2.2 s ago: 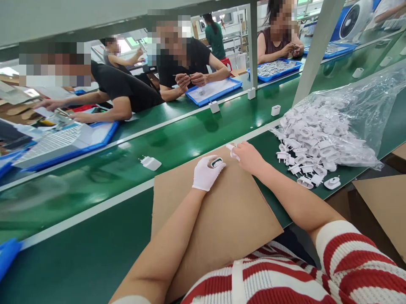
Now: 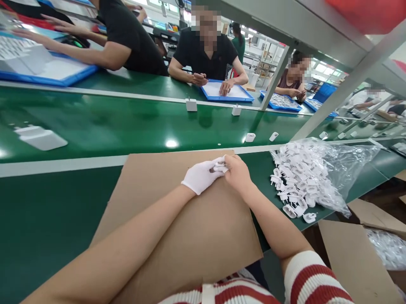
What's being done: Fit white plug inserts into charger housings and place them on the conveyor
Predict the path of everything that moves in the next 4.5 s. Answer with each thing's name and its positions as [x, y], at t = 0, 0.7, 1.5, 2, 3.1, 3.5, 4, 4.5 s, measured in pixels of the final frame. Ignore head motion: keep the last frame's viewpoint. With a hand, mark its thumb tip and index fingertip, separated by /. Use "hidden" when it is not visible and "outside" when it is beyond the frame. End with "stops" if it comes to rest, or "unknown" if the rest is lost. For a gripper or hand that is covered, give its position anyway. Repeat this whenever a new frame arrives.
white charger housing: [218, 169] [192, 141] outside stops
white plug insert: [221, 166] [191, 137] [166, 136] stops
white charger housing: [250, 137] [250, 137] [236, 137] [238, 159] [211, 173] [206, 174] [204, 174] [213, 175]
white plug insert: hidden hidden [270, 173] [265, 167] [214, 173] [204, 177] [204, 176] [215, 173]
left hand: [224, 171]/[223, 164] [194, 140]/[188, 144] [236, 142]/[229, 135] [224, 160]/[227, 158] [225, 174]/[224, 169] [227, 172]/[225, 168] [226, 173]/[226, 166] [225, 170]/[222, 166]
right hand: [231, 171]/[223, 168] [272, 170]/[271, 164] [256, 173]/[253, 166] [242, 159]/[244, 158] [230, 164]/[227, 159] [232, 171]/[223, 170] [232, 172]/[225, 171] [230, 171]/[221, 166]

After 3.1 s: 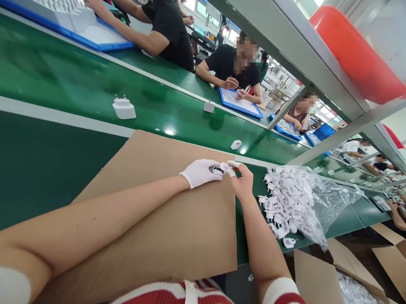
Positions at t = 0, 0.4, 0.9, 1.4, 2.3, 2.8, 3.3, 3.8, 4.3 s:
white charger housing: [216, 170] [216, 170] [215, 169] [220, 171] [168, 124] stops
white plug insert: [228, 169] [216, 170] [216, 169] [224, 171] [169, 118] stops
white charger housing: [236, 144] [236, 144] [236, 144] [236, 144] hidden hidden [216, 167] [219, 169] [219, 174]
white plug insert: hidden hidden hidden hidden [241, 174] [234, 173] [231, 168] [232, 167] [228, 169]
left hand: [221, 177]/[221, 172] [224, 176]/[223, 171] [223, 176]/[224, 169] [223, 173]/[219, 169] [202, 136]/[198, 123] unknown
right hand: [229, 169]/[228, 163] [229, 176]/[221, 172] [229, 176]/[223, 174] [227, 175]/[220, 168] [239, 174]/[242, 172] [233, 175]/[234, 168] [232, 169]/[231, 163] [228, 167]/[232, 163] [225, 167]/[227, 164]

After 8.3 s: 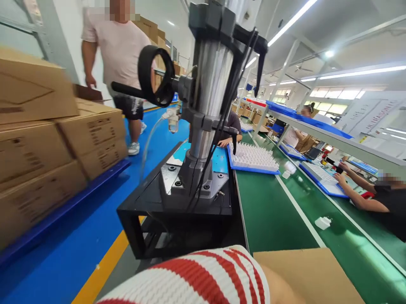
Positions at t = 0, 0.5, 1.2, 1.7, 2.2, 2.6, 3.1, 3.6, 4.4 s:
white charger housing: hidden [384, 282] [384, 282] [369, 270] outside outside outside outside outside

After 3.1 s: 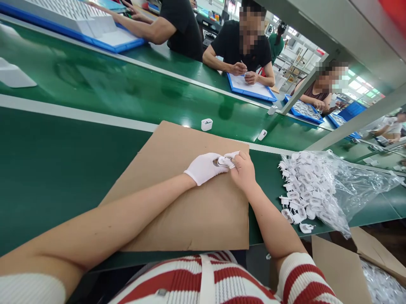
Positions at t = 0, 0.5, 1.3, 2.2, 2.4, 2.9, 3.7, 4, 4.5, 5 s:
white charger housing: [221, 162] [223, 163] [170, 128] [138, 110] [88, 103] stops
white plug insert: [227, 161] [227, 161] [171, 121] [135, 103] [48, 76] stops
white charger housing: [206, 124] [206, 124] [206, 124] [166, 122] [162, 113] [228, 174] [223, 163] [221, 163] [231, 152] [213, 120]
white plug insert: hidden hidden hidden hidden hidden [276, 169] [234, 161] [225, 162] [233, 148] [215, 114]
white charger housing: [262, 134] [262, 134] [262, 134] [262, 134] [262, 134] [262, 134] [262, 134] [262, 134] [262, 134] [172, 111]
left hand: [229, 168]/[222, 167] [227, 167]/[224, 163] [172, 126]/[164, 128] [172, 120]/[163, 115] [170, 114]/[161, 112] [222, 160]/[221, 156] [226, 168]/[223, 163] [227, 167]/[223, 164] [225, 153]/[219, 152] [203, 120]/[192, 102]
right hand: [231, 161]/[230, 167] [233, 163]/[229, 166] [280, 214]/[285, 208] [282, 216]/[297, 217] [263, 200]/[279, 195] [271, 165]/[271, 160] [234, 160]/[227, 154] [233, 166]/[224, 165] [243, 167]/[242, 157] [258, 172]/[256, 165]

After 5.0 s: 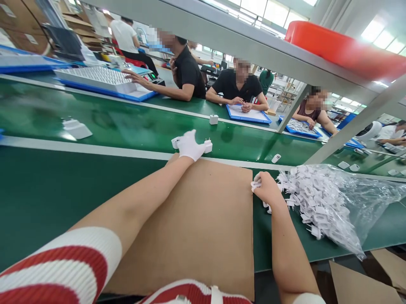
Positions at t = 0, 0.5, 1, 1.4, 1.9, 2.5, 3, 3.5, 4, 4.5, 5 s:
white charger housing: [207, 147] [176, 149] stops
white plug insert: [208, 142] [174, 144] stops
white charger housing: [176, 143] [193, 146] [227, 189] [224, 183] [219, 182] [231, 171] [195, 162] [137, 147] stops
white plug insert: [256, 184] [256, 190] [245, 195] [230, 179] [221, 182] [231, 167] [195, 158] [134, 142] stops
white charger housing: [276, 158] [276, 158] [276, 158] [276, 158] [276, 158] [276, 158] [276, 158] [254, 162] [252, 196] [232, 185] [232, 187]
white plug insert: hidden hidden hidden hidden hidden hidden hidden [253, 178] [244, 181] [241, 182] [235, 183]
left hand: [203, 146]/[194, 132] [196, 147]/[195, 143] [227, 192]/[227, 177] [230, 187]/[229, 183] [231, 187]/[230, 179] [225, 170]/[219, 170] [222, 147]/[209, 127] [229, 157]/[231, 156] [225, 192]/[227, 179] [229, 188]/[225, 182] [233, 187]/[235, 181]
right hand: [257, 189]/[254, 183] [237, 182]/[241, 172] [240, 187]/[235, 185] [242, 179]/[236, 172] [239, 185]/[229, 183] [250, 178]/[248, 170] [275, 185]/[271, 182] [254, 183]/[247, 173] [249, 185]/[244, 176] [240, 177]/[237, 172] [230, 178]/[232, 175]

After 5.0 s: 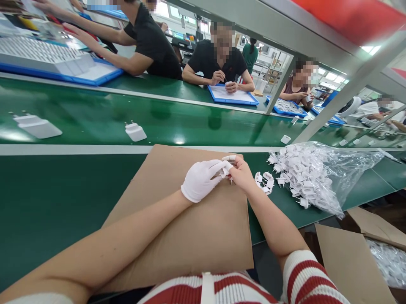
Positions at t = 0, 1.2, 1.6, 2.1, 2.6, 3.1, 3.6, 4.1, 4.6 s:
white charger housing: [219, 171] [214, 170] [213, 170] [215, 169] [213, 169] [213, 168] [216, 169] [175, 132] [161, 132]
white plug insert: [226, 168] [220, 167] [218, 167] [219, 167] [218, 167] [218, 167] [220, 167] [175, 125] [159, 125]
white plug insert: hidden hidden hidden hidden hidden hidden hidden [233, 176] [221, 175]
left hand: [224, 173]/[226, 167] [220, 173]/[212, 176] [220, 173]/[212, 176] [221, 173]/[214, 175] [221, 172]/[214, 174] [221, 173]/[218, 166] [220, 174]/[215, 171] [186, 129]/[179, 131] [235, 143]/[235, 136]
right hand: [220, 164]/[222, 161] [225, 169]/[216, 168] [225, 170]/[216, 169] [227, 170]/[218, 168] [226, 169]/[218, 168] [226, 168]/[221, 170] [225, 168]/[218, 165] [235, 176]/[228, 173] [224, 174]/[225, 174]

